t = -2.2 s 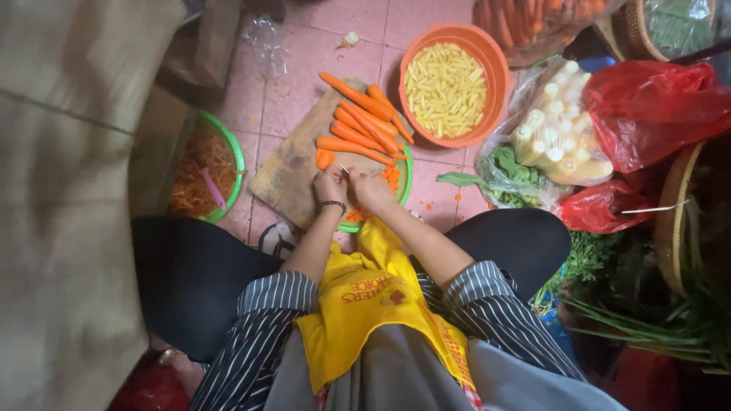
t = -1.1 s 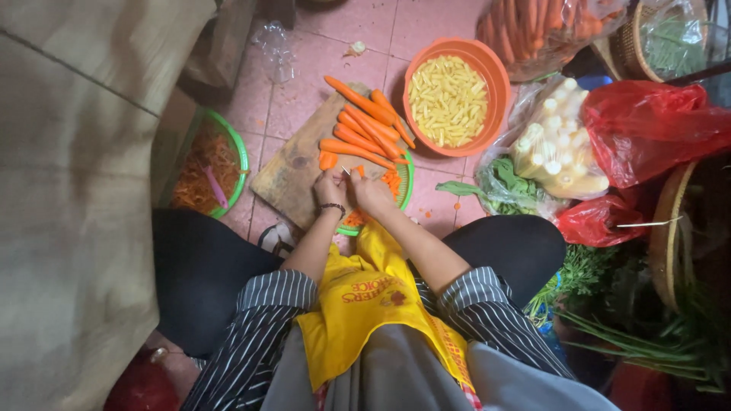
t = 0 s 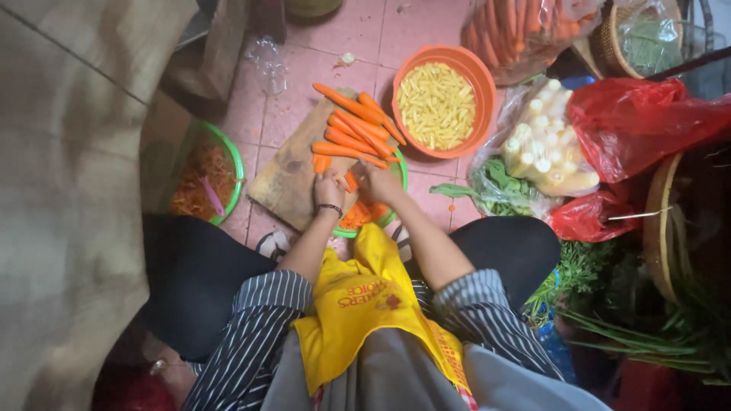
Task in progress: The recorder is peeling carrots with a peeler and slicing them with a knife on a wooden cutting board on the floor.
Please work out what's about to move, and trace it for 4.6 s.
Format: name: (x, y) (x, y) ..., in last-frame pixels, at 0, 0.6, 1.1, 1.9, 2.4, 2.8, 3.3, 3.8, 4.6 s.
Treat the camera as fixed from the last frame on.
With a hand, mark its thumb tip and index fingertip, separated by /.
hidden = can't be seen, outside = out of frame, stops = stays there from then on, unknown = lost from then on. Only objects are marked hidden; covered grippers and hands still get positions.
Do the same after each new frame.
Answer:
metal crinkle cutter: (359, 172) (449, 147) (416, 149) (394, 165) (384, 167) (371, 157) (359, 150) (354, 156) (349, 159)
wooden cutting board: (308, 163) (308, 163) (322, 158) (322, 160) (331, 153) (331, 146) stops
short carrot chunk: (326, 163) (326, 163) (326, 163) (326, 163) (326, 163) (328, 148) (345, 154) (346, 165) hidden
left hand: (341, 182)/(335, 171) (373, 197)/(373, 177) (287, 146)/(275, 130) (295, 151)/(290, 142) (297, 137)/(297, 135) (324, 152)/(321, 143) (346, 163)/(343, 151) (344, 167)/(345, 164) (343, 165)/(344, 165)
right hand: (362, 177)/(366, 165) (452, 147)/(459, 138) (419, 149)/(421, 141) (398, 161)/(396, 158) (384, 163)/(382, 162) (372, 157)/(380, 154) (359, 156)/(365, 155) (356, 166)/(360, 161) (354, 171)/(357, 168)

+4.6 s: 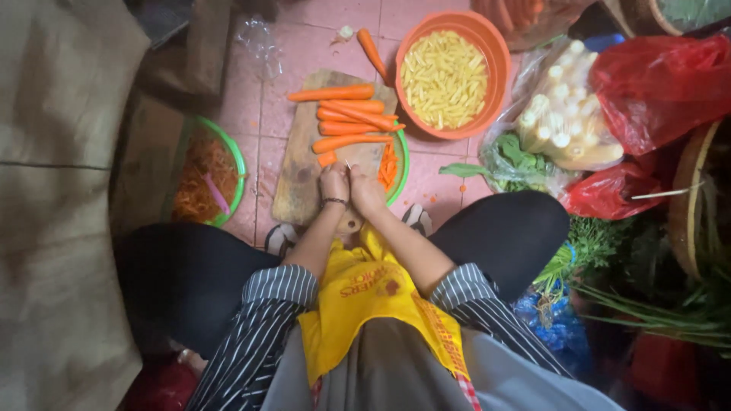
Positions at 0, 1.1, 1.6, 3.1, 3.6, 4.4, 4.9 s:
metal crinkle cutter: (347, 169) (361, 173) (356, 176) (351, 178) (346, 183) (491, 125) (493, 104)
short carrot chunk: (327, 159) (353, 185) (350, 182) (361, 171) (361, 171) hidden hidden
left hand: (343, 172)/(344, 173) (347, 184)/(347, 176) (348, 183)/(348, 180) (341, 175)/(340, 177) (337, 180)/(338, 181) (381, 141)/(379, 126) (358, 66)/(354, 58)
right hand: (353, 182)/(356, 178) (361, 177)/(368, 174) (356, 185)/(364, 184) (351, 179)/(356, 177) (348, 185)/(352, 184) (493, 130)/(504, 124) (496, 112)/(502, 103)

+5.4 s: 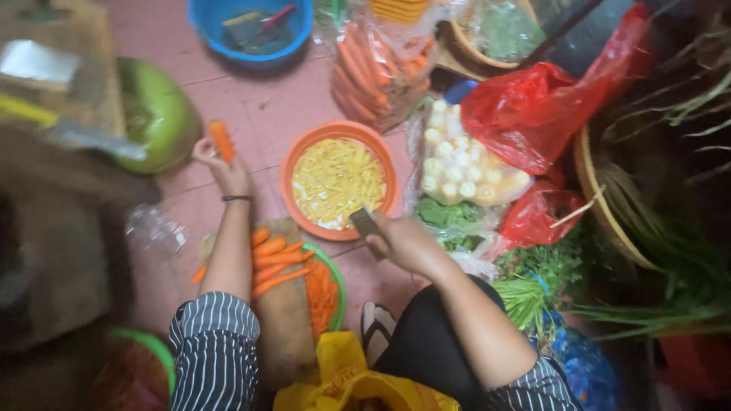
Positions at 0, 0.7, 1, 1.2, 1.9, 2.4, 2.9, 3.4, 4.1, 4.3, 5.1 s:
metal crinkle cutter: (368, 229) (308, 295) (298, 305) (290, 308) (290, 306) (302, 301) (314, 296) (302, 298) (320, 279) (321, 278) (283, 312)
whole peeled carrot: (222, 140) (268, 370) (257, 378) (257, 374) (261, 368) (249, 359) (265, 345) (281, 346) (285, 326) (283, 329) (277, 336)
left hand: (229, 152)/(205, 138) (292, 336)/(284, 319) (288, 333)/(289, 318) (288, 327)/(287, 317) (296, 327)/(289, 315) (257, 331)/(244, 320) (264, 340)/(250, 332) (285, 336)/(275, 327) stops
right hand: (368, 241)/(375, 225) (317, 308)/(320, 296) (302, 315)/(305, 305) (301, 319)/(302, 310) (297, 321)/(294, 309) (359, 272)/(362, 262) (316, 301)/(324, 296) (307, 305)/(315, 297) (324, 282)/(331, 277) (325, 284)/(332, 279) (295, 320)/(295, 313)

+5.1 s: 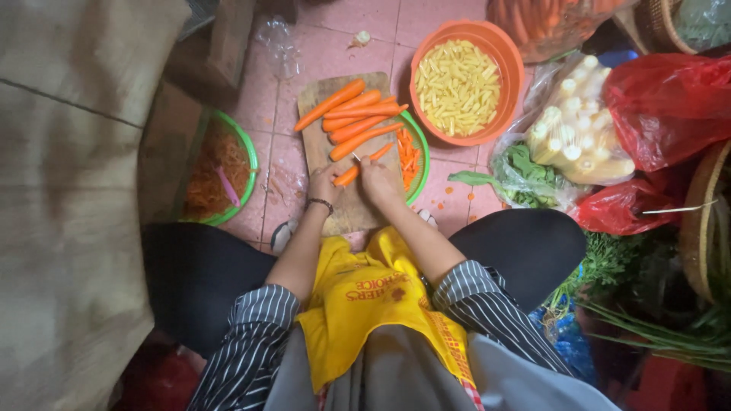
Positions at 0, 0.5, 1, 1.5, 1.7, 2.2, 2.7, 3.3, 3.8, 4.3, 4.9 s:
metal crinkle cutter: (359, 161) (346, 163) (341, 164) (408, 143) (396, 149) (361, 157) (376, 159) (381, 230) stops
thin carrot end: (382, 151) (382, 151) (382, 151) (389, 139) (384, 139) (364, 165) (346, 189) stops
left hand: (341, 186)/(339, 175) (341, 181)/(342, 171) (341, 178)/(341, 167) (370, 152)/(372, 137) (364, 147)/(367, 140) (356, 170)/(360, 157) (359, 160)/(353, 144) (257, 108)/(247, 99) (257, 119)/(248, 109) (260, 122)/(250, 111) (256, 115)/(248, 105)
right hand: (369, 171)/(369, 167) (356, 174)/(358, 170) (352, 175)/(353, 171) (411, 150)/(417, 149) (401, 159)/(409, 156) (371, 167)/(374, 167) (373, 169)/(391, 150) outside outside outside outside

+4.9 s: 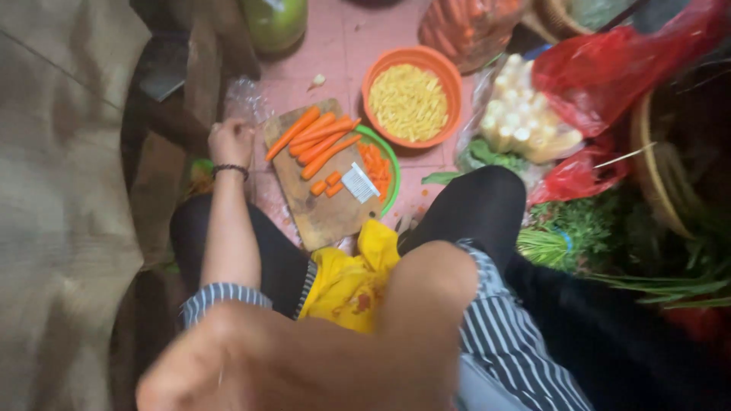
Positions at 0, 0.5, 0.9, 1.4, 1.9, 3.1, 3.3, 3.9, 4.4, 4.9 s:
metal crinkle cutter: (360, 183) (360, 183) (352, 181) (347, 176) (341, 177) (350, 177) (351, 177) (345, 182) (344, 177) (347, 184)
thin carrot end: (333, 190) (333, 190) (337, 192) (341, 195) hidden hidden (348, 193) hidden hidden hidden
left hand: (251, 131)/(244, 124) (307, 172)/(309, 169) (336, 197)/(335, 193) (335, 192)/(331, 187) (340, 191)/(339, 187) (338, 180)/(342, 187) (338, 184)/(341, 188) (344, 194)/(346, 194) (336, 185)/(340, 190) (336, 187)/(343, 195)
right hand: (349, 377)/(269, 350) (380, 152)/(383, 153) (354, 198)/(365, 174) (346, 181)/(356, 178) (343, 181)/(351, 175) (355, 187)/(359, 183) (354, 188)/(361, 184) (348, 192)/(354, 185) stops

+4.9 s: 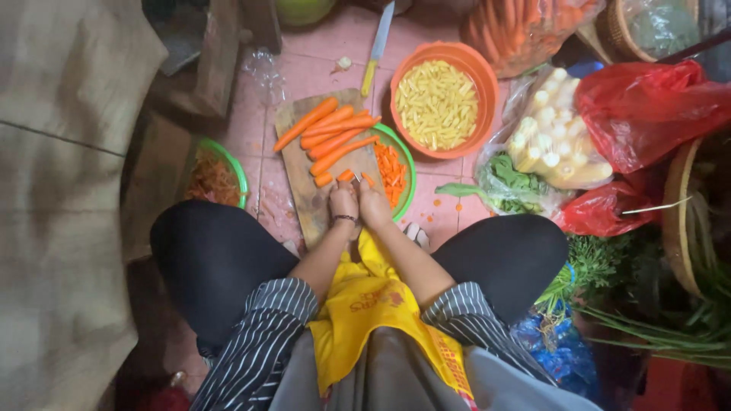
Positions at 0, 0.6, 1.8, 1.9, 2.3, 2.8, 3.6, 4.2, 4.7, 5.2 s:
metal crinkle cutter: (358, 182) (383, 183) (373, 184) (373, 184) (373, 184) (373, 184) (364, 194) (358, 183) (359, 189) (356, 195)
yellow-handled knife: (376, 51) (376, 51) (400, 55) (394, 59) (393, 60) outside hidden hidden hidden hidden
left hand: (343, 180)/(350, 189) (364, 181)/(366, 175) (344, 173)/(346, 182) (347, 175)/(349, 186) (352, 169)/(354, 181) (349, 172)/(353, 183) (344, 186)/(348, 193) (345, 195)/(345, 190) stops
right hand: (357, 191)/(363, 187) (382, 188)/(392, 184) (372, 116)/(379, 107) (367, 99)/(370, 104) (366, 96)/(370, 101) (373, 71)/(369, 67) (375, 196)/(383, 189) (363, 203)/(378, 188) (361, 200)/(372, 191) (360, 202)/(368, 195)

